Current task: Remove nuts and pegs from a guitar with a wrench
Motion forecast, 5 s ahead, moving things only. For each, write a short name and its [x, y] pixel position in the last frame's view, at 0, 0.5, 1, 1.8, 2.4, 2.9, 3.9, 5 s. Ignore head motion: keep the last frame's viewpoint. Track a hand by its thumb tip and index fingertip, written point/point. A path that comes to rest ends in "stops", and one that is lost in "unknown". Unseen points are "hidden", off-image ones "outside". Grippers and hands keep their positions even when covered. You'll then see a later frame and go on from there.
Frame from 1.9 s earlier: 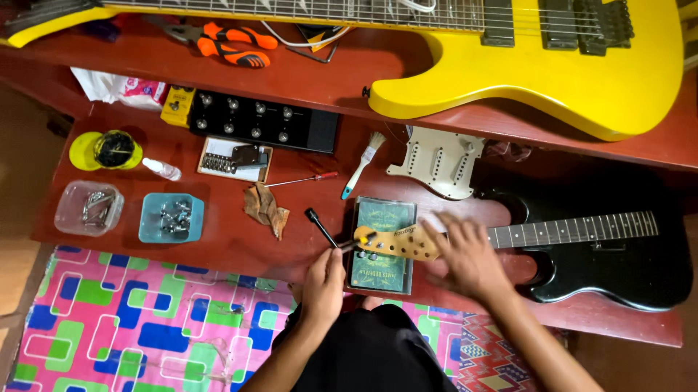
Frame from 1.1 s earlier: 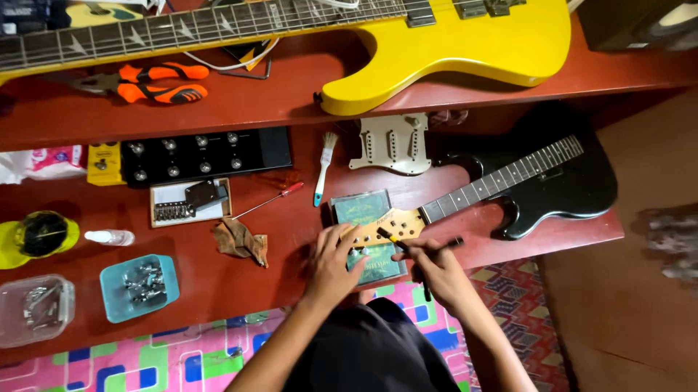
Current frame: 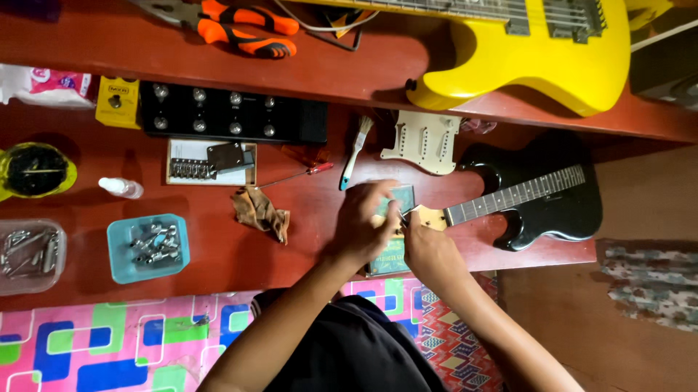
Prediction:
black Y-shaped socket wrench: [401, 220] [432, 232] [420, 245] [421, 218] [421, 229] [403, 222] hidden [294, 216]
guitar neck with wooden headstock: [480, 207] [500, 207] [507, 214] [530, 215] [505, 212] [498, 207] [494, 203] [484, 200]
chrome tuning peg: [403, 247] [403, 247] [403, 247] [403, 247] [403, 247] hidden hidden [389, 243]
left hand: [400, 201]/[397, 190] [428, 198]/[401, 222] [446, 264]/[419, 261] [437, 214]/[416, 195] [417, 246]/[413, 236] [446, 244]/[453, 231] [422, 256]/[405, 227] [308, 213]/[306, 230]
right hand: [406, 236]/[413, 232] [459, 214]/[441, 227] [390, 178]/[392, 176] [427, 241]/[417, 226] [432, 178]/[420, 187] [392, 220]/[396, 191] [392, 206]/[390, 213] [398, 243]/[395, 235]

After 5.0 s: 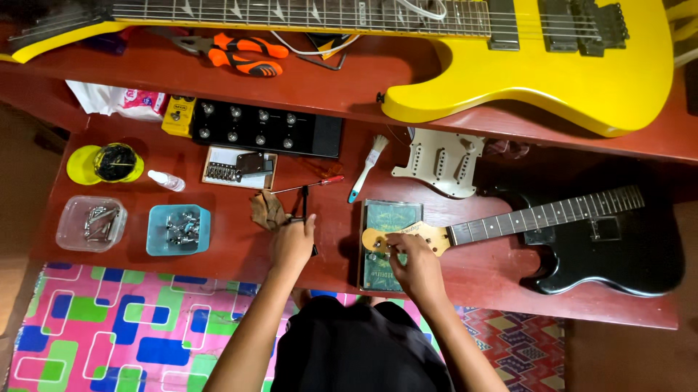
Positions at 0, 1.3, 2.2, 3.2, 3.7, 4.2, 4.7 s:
black Y-shaped socket wrench: [303, 218] [320, 216] stops
guitar neck with wooden headstock: [502, 224] [502, 224] [515, 224] [503, 216] [506, 215] [496, 206] [479, 194]
chrome tuning peg: [382, 252] [387, 254] [393, 263] [396, 251] [391, 255] stops
left hand: [314, 216]/[313, 233] [357, 237]/[361, 227] [398, 254]/[400, 241] [394, 238]/[399, 235] [389, 244]/[394, 241] [395, 239]/[384, 233] [389, 245]/[390, 242]
right hand: [391, 253]/[388, 244] [398, 270]/[403, 269] [390, 259]/[391, 266] [398, 248]/[395, 244] [394, 249]/[388, 250] stops

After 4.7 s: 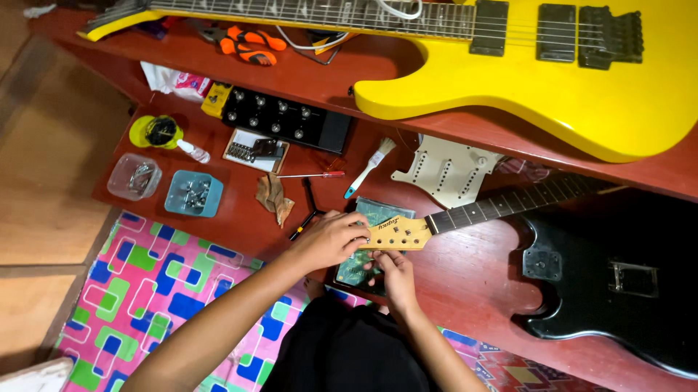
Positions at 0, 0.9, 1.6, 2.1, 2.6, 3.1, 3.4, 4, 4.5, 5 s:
chrome tuning peg: [371, 256] [374, 252] [374, 249] [371, 248] [371, 246] [370, 242] [368, 235] stops
left hand: [363, 242]/[366, 239] [367, 239]/[371, 236] [383, 234]/[369, 231] [368, 240]/[368, 233] [379, 226]/[370, 223] [371, 231]/[367, 225] [370, 222]/[364, 217] [363, 224]/[367, 217] [373, 220]/[362, 216] [358, 210]/[356, 206]
right hand: [377, 254]/[371, 253] [378, 251]/[372, 250] [376, 250]/[372, 248] [375, 249]/[370, 247] [373, 247]/[371, 244] [373, 244]/[373, 240] [368, 239]/[370, 234] [363, 237]/[369, 235] stops

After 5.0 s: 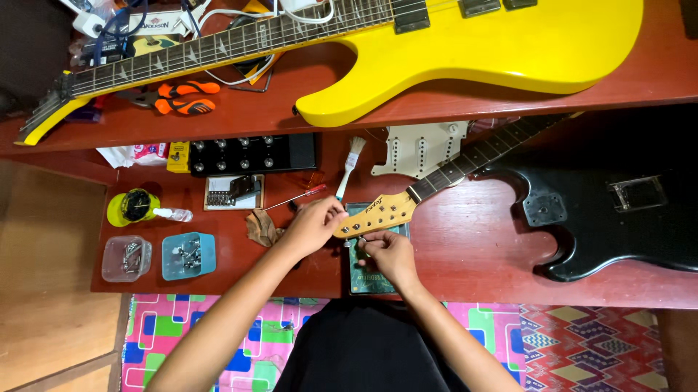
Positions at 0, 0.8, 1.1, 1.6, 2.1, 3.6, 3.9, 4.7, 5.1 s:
chrome tuning peg: [362, 241] [349, 227] [351, 225] [351, 229] [343, 232] [360, 242] [347, 253] [295, 268] [137, 280]
left hand: [345, 218]/[342, 214] [333, 208]/[334, 210] [331, 205]/[336, 209] [333, 206]/[337, 209] [336, 215]/[336, 216] [336, 243]/[333, 242] [344, 254]/[345, 249] [290, 268]/[296, 262] [124, 282]/[134, 284]
right hand: [359, 245]/[364, 240] [349, 229]/[355, 219] [351, 229]/[352, 223] [351, 232]/[352, 224] [347, 235]/[347, 238] [366, 248]/[361, 244] [350, 258]/[348, 250] [292, 281]/[294, 269] [152, 283]/[139, 280]

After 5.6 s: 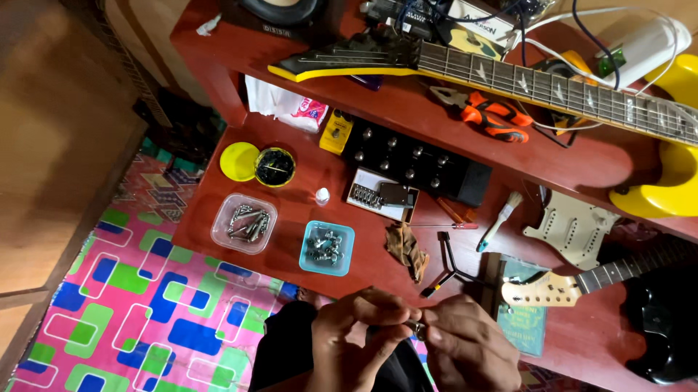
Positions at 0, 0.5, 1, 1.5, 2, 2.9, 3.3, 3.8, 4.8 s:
black Y-shaped socket wrench: [450, 271] [450, 271] [450, 271] [450, 271] [450, 271] [450, 271] [450, 271] [450, 271] [437, 259]
chrome tuning peg: [417, 324] [406, 308] [396, 295] [400, 296] [441, 312] [339, 284] [331, 244] [330, 242] hidden
left hand: [408, 329]/[399, 323] [403, 321]/[390, 315] [394, 301]/[394, 287] [391, 302]/[391, 295] [446, 316]/[452, 314] [336, 285]/[339, 283] [304, 255]/[309, 249] [313, 257]/[318, 252] [424, 289]/[424, 279]
right hand: [428, 346]/[428, 335] [407, 324]/[411, 315] [396, 302]/[403, 293] [397, 305]/[407, 296] [434, 323]/[441, 306] [343, 287]/[339, 286] [337, 249]/[335, 248] [337, 251]/[333, 254] [432, 266]/[447, 258]

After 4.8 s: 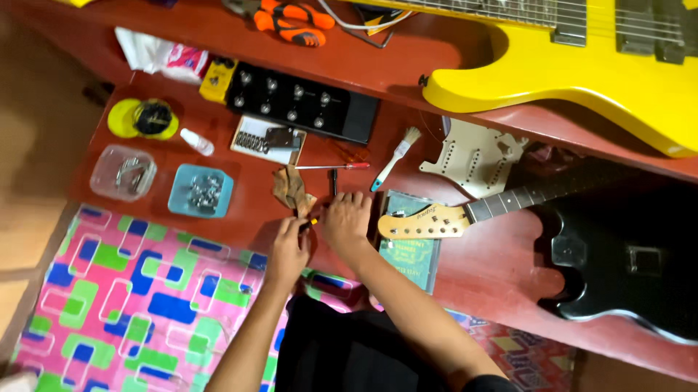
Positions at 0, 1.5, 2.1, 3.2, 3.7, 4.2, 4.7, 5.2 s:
black Y-shaped socket wrench: [330, 205] [429, 246] [423, 236] [433, 251] [482, 271] [438, 240] [414, 241] [422, 248]
guitar neck with wooden headstock: [502, 203] [502, 203] [502, 203] [515, 217] [519, 217] [519, 218] [510, 216] [512, 218]
left hand: [307, 232]/[306, 222] [392, 207]/[401, 204] [195, 198]/[195, 191] [391, 243]/[396, 238] [407, 252]/[397, 240] [407, 251]/[398, 236] [389, 237]/[390, 222] [412, 207]/[397, 220]
right hand: [320, 211]/[340, 203] [420, 243]/[426, 214] [411, 234]/[423, 205] [433, 260]/[444, 227] [478, 282]/[466, 272] [437, 253]/[445, 260] [415, 256]/[426, 263] [456, 253]/[454, 255]

